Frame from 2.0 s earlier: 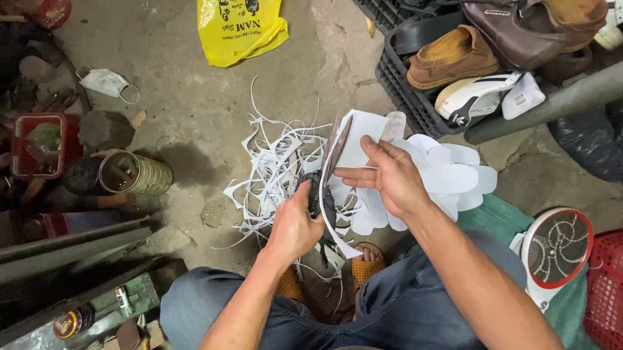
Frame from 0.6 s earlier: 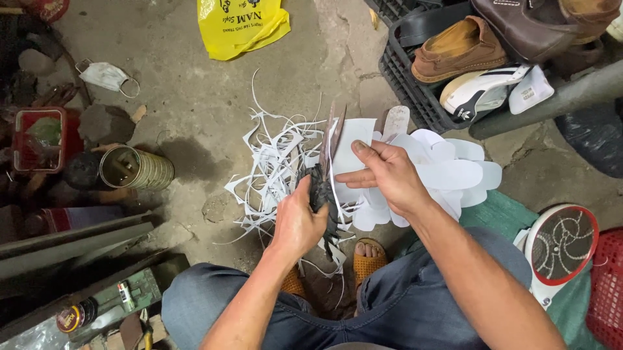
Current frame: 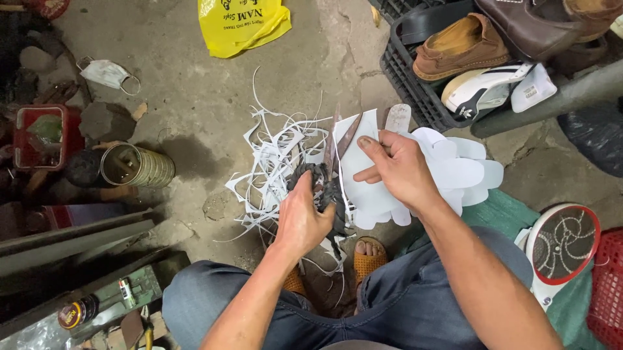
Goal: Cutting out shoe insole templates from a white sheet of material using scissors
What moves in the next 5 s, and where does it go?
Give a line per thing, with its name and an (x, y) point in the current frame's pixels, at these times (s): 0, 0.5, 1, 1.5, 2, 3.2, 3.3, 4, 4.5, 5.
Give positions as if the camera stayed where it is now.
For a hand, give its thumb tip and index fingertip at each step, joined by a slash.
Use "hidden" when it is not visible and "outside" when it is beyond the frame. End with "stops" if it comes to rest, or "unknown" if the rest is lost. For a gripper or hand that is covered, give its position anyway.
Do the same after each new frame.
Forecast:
large scissors with black wrapped handles: (327, 173) (325, 174) (331, 177) (332, 178) (334, 180) (341, 187) (342, 187) (312, 172) (324, 172) (326, 174)
white insole sheet: (359, 157) (363, 162) (375, 158) (372, 157) (380, 158) (390, 160) (389, 163) (393, 104) (429, 115) (433, 109)
left hand: (332, 211)/(316, 182) (331, 212)/(320, 184) (332, 215)/(327, 189) (339, 218)/(329, 190) (334, 218)/(329, 194) (336, 225)/(334, 197) (340, 226)/(336, 194) (330, 196)/(333, 183) (327, 204)/(321, 178) (328, 210)/(322, 183)
right hand: (359, 138)/(365, 159) (359, 145)/(362, 162) (369, 144)/(377, 153) (370, 149)/(375, 154) (378, 150)/(386, 154) (386, 158)/(396, 157) (381, 162)/(386, 159) (358, 150)/(352, 165) (358, 140)/(355, 142) (361, 138)/(359, 138)

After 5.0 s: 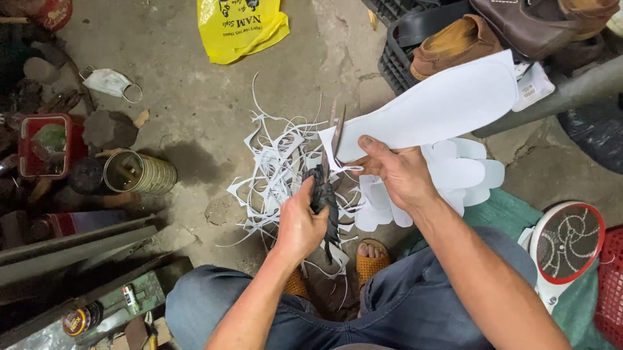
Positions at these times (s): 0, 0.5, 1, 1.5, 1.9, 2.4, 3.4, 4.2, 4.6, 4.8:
white insole sheet: (430, 110) (436, 77) (427, 78) (412, 81) (413, 84) (402, 89) (389, 98) (415, 93) (388, 103) (390, 103)
left hand: (329, 213)/(322, 186) (333, 219)/(331, 191) (338, 222)/(328, 190) (334, 224)/(323, 190) (327, 222)/(325, 193) (326, 220)/(324, 192) stops
right hand: (359, 140)/(358, 140) (376, 129)/(379, 137) (373, 131)/(373, 130) (364, 137)/(365, 141) (371, 138)/(369, 137) (362, 146)/(362, 150) (376, 136)/(378, 152) (395, 122)/(388, 124) (375, 131)/(383, 148) (376, 129)/(379, 144)

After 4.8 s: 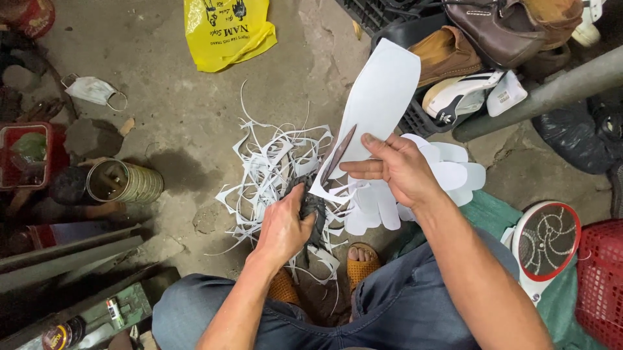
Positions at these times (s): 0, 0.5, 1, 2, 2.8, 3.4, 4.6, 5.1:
white insole sheet: (375, 109) (369, 114) (363, 120) (367, 128) (363, 130) (359, 135) (352, 146) (353, 156)
right hand: (362, 134)/(366, 147) (356, 139)/(363, 158) (349, 145)/(350, 160) (372, 136)/(360, 144) (362, 140)/(355, 152) (357, 146)/(344, 152) (354, 148)/(351, 154) (362, 142)/(357, 152)

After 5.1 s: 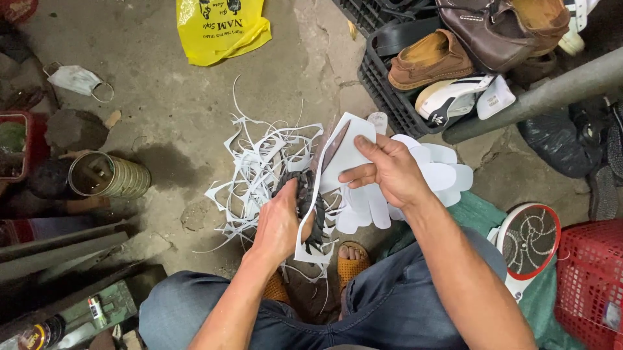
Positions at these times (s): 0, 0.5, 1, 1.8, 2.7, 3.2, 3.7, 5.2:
white insole sheet: (349, 154) (349, 156) (348, 163) (355, 176) (375, 181) (377, 177) stops
left hand: (309, 216)/(301, 199) (305, 218)/(302, 200) (306, 216)/(301, 195) (309, 223)/(305, 197) (310, 226)/(305, 197) (311, 227)/(307, 197) (320, 225)/(309, 192) (310, 226)/(308, 196)
right hand: (357, 140)/(352, 150) (360, 139)/(354, 146) (351, 146)/(345, 151) (355, 149)/(347, 148) (365, 151)/(365, 150) (367, 155)/(365, 153) (355, 161)/(354, 154) (364, 165)/(368, 144)

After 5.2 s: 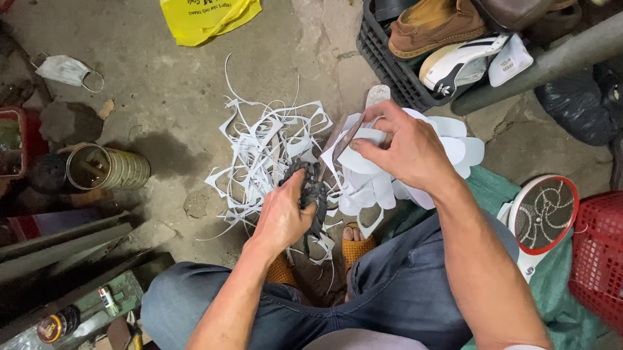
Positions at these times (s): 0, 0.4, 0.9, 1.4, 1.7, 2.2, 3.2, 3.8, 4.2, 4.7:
large scissors with black wrapped handles: (317, 169) (320, 170) (321, 178) (314, 175) (314, 175) (315, 178) (315, 181) (284, 167) (254, 151) (244, 159)
white insole sheet: (372, 156) (377, 155) (385, 153) (383, 150) (376, 149) (375, 154) (376, 156) (344, 151) (373, 107) (368, 105)
left hand: (309, 212)/(306, 180) (305, 212)/(306, 183) (305, 215)/(309, 191) (298, 211)/(295, 182) (301, 208)/(292, 182) (302, 213)/(295, 190) (295, 211)/(297, 185) (309, 185)/(298, 169) (289, 180)/(283, 154) (279, 179)/(271, 165)
right hand: (362, 146)/(366, 122) (368, 149)/(375, 98) (373, 151)/(379, 91) (369, 145)/(373, 97) (358, 157)/(368, 82) (357, 166)/(361, 88) (356, 168)/(362, 90) (377, 103)/(376, 115) (429, 77)/(427, 97) (421, 75)/(418, 85)

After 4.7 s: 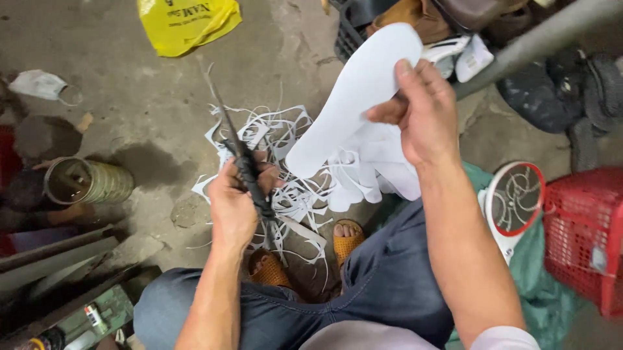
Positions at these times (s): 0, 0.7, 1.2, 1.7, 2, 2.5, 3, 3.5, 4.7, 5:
large scissors with black wrapped handles: (239, 154) (130, 215) (147, 202) (189, 169) (198, 165) (194, 174) (170, 183) (149, 190) (173, 202) (206, 199)
white insole sheet: (352, 99) (391, 146) (391, 146) (391, 146) (391, 146) (391, 146) (391, 146) (391, 146) hidden hidden
pile of white scrap strips: (271, 170) (271, 170) (271, 170) (271, 170) (261, 170) (269, 170) (249, 164) (258, 163) stops
left hand: (275, 171)/(266, 159) (183, 214)/(172, 193) (194, 207)/(179, 187) (226, 180)/(218, 165) (233, 177)/(227, 162) (228, 186)/(222, 172) (210, 192)/(201, 182) (190, 192)/(186, 183) (203, 179)/(206, 181) (216, 184)/(216, 186)
right hand: (401, 64)/(398, 75) (435, 172)/(445, 165) (398, 101)/(403, 74) (332, 180)/(331, 174) (272, 160)/(293, 115) (302, 232)/(296, 215) (251, 153)/(249, 141) (312, 263)/(308, 237) (392, 133)/(399, 111) (471, 242)/(463, 225)

